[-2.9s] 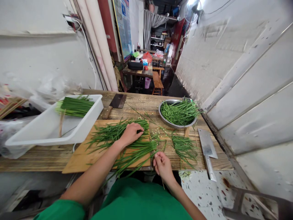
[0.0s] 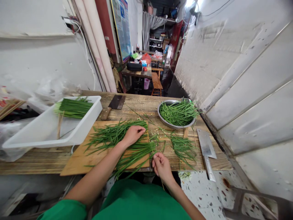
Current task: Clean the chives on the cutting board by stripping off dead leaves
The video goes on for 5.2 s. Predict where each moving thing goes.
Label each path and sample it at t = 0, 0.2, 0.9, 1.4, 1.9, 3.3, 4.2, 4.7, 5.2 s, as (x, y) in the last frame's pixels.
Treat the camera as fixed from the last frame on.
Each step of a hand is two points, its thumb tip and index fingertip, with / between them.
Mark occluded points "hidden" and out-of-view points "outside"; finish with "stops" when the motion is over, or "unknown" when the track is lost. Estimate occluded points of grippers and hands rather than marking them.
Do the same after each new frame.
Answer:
left hand: (145, 131)/(146, 132) (144, 131)/(146, 132) (146, 134)/(147, 135) (143, 136)/(144, 136) (144, 131)/(145, 131) (145, 131)/(146, 133) (146, 140)/(149, 141) (144, 133)/(145, 133) (145, 131)/(146, 132)

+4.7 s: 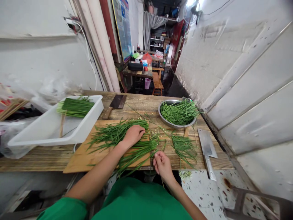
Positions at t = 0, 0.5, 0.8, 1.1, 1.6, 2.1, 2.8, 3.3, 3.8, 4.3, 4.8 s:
left hand: (145, 132)/(146, 132) (146, 130)/(147, 131) (146, 130)/(147, 131) (146, 130)/(147, 131) (149, 138)/(150, 139) (145, 135)/(144, 136) (146, 130)/(147, 131) (146, 130)/(147, 131) (147, 132)/(148, 133) (140, 130)/(142, 130) (139, 128)/(140, 129)

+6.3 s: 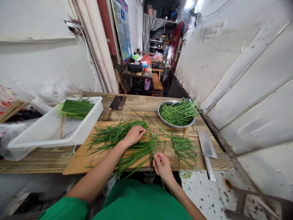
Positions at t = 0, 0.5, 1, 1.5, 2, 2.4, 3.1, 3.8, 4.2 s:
left hand: (145, 132)/(147, 133) (148, 141)/(151, 143) (140, 131)/(141, 132) (144, 131)/(146, 131) (145, 132)/(147, 132) (147, 141)/(150, 142) (140, 132)/(142, 133) (143, 132)/(144, 131) (143, 131)/(144, 130)

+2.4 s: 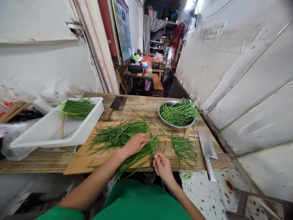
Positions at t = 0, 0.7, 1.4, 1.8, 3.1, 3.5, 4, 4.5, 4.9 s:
left hand: (147, 141)/(150, 142) (141, 132)/(142, 133) (143, 132)/(144, 131) (144, 131)/(145, 131) (145, 133)/(145, 133) (147, 136)/(148, 137) (142, 132)/(142, 132) (145, 134)/(145, 134) (144, 133)/(144, 135)

